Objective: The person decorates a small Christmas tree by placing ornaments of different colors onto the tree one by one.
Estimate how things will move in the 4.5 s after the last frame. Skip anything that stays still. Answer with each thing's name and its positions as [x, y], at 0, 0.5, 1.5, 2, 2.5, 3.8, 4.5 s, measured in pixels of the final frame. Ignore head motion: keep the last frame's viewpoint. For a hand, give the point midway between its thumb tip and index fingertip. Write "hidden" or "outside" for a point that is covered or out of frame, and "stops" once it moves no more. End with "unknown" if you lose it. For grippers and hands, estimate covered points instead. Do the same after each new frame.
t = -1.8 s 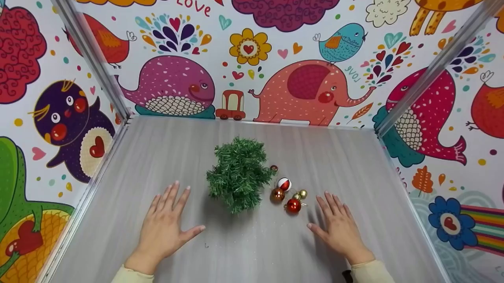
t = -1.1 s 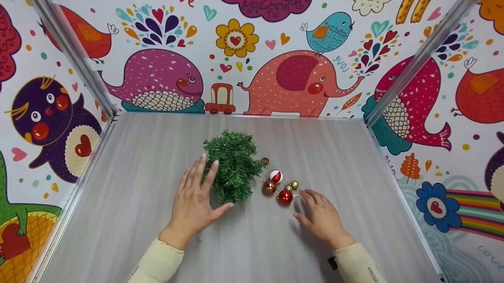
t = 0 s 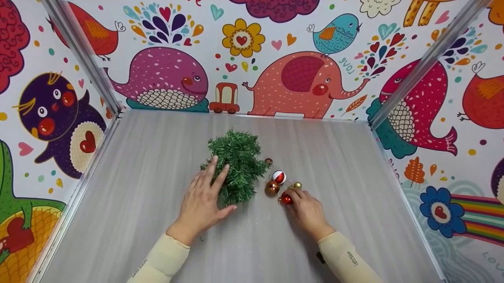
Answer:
shiny red ball ornament: [287, 198] [287, 199] [280, 199] [271, 200] [261, 202] [250, 203] [248, 206]
left hand: [232, 190] [231, 190] [232, 190] [233, 190] [233, 190] [233, 203] [232, 204]
right hand: [287, 202] [287, 203] [279, 203] [270, 204] [262, 207] [251, 207] [251, 210]

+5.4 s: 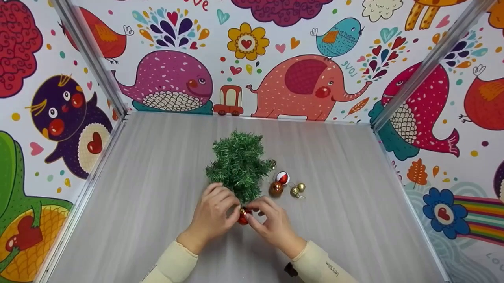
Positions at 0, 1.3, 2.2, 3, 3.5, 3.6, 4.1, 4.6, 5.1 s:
shiny red ball ornament: [244, 216] [236, 217] [233, 207] [231, 211] [232, 212] [232, 213] [230, 212] [231, 215] [231, 218]

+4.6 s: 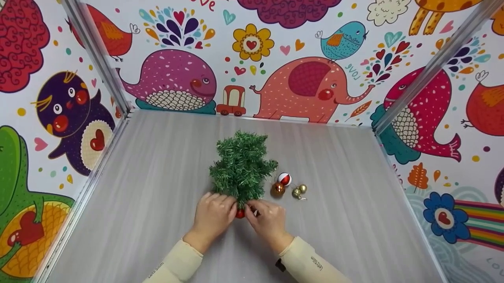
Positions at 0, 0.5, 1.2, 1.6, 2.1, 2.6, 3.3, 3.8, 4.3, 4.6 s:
left hand: [235, 205] [233, 208] [239, 190] [240, 192] [240, 191] [238, 190] [230, 190] [225, 188] [221, 185] [221, 185]
right hand: [247, 208] [247, 210] [282, 199] [279, 193] [276, 192] [277, 194] [276, 200] stops

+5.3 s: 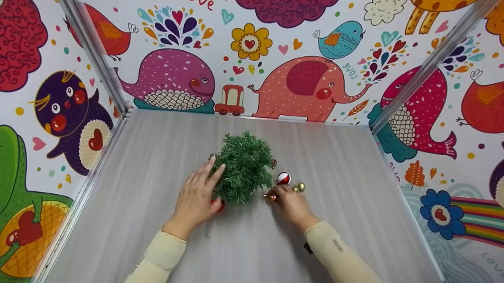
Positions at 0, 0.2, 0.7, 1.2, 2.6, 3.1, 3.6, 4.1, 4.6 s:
shiny copper ball ornament: [272, 197] [274, 197] [273, 200] [264, 199] [245, 206] [237, 211] [237, 214] [237, 213] [228, 211]
left hand: [220, 184] [220, 184] [222, 184] [225, 187] [228, 196] [233, 197] [232, 198] [225, 204] [223, 197]
right hand: [273, 199] [273, 200] [272, 204] [264, 203] [246, 209] [245, 206] [236, 202] stops

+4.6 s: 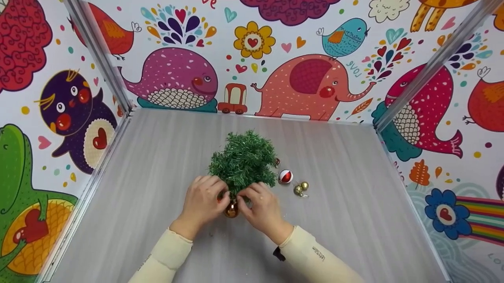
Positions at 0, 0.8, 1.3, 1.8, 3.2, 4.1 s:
left hand: [226, 195] [228, 186] [227, 191] [229, 194] [236, 183] unknown
right hand: [239, 200] [241, 194] [241, 198] [241, 200] [253, 205] [290, 205]

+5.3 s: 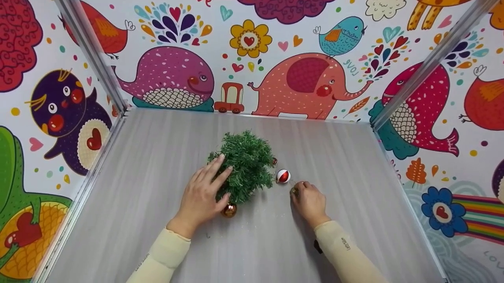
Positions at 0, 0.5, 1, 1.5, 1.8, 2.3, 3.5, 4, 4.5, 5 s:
small gold ball ornament: [295, 191] [294, 191] [294, 191] [294, 191] [294, 191] [294, 191] [293, 190] [289, 191] [276, 192] [269, 194]
right hand: [295, 194] [295, 193] [295, 193] [296, 193] [296, 193] [295, 193] [295, 192] [289, 195] [275, 196] [268, 196]

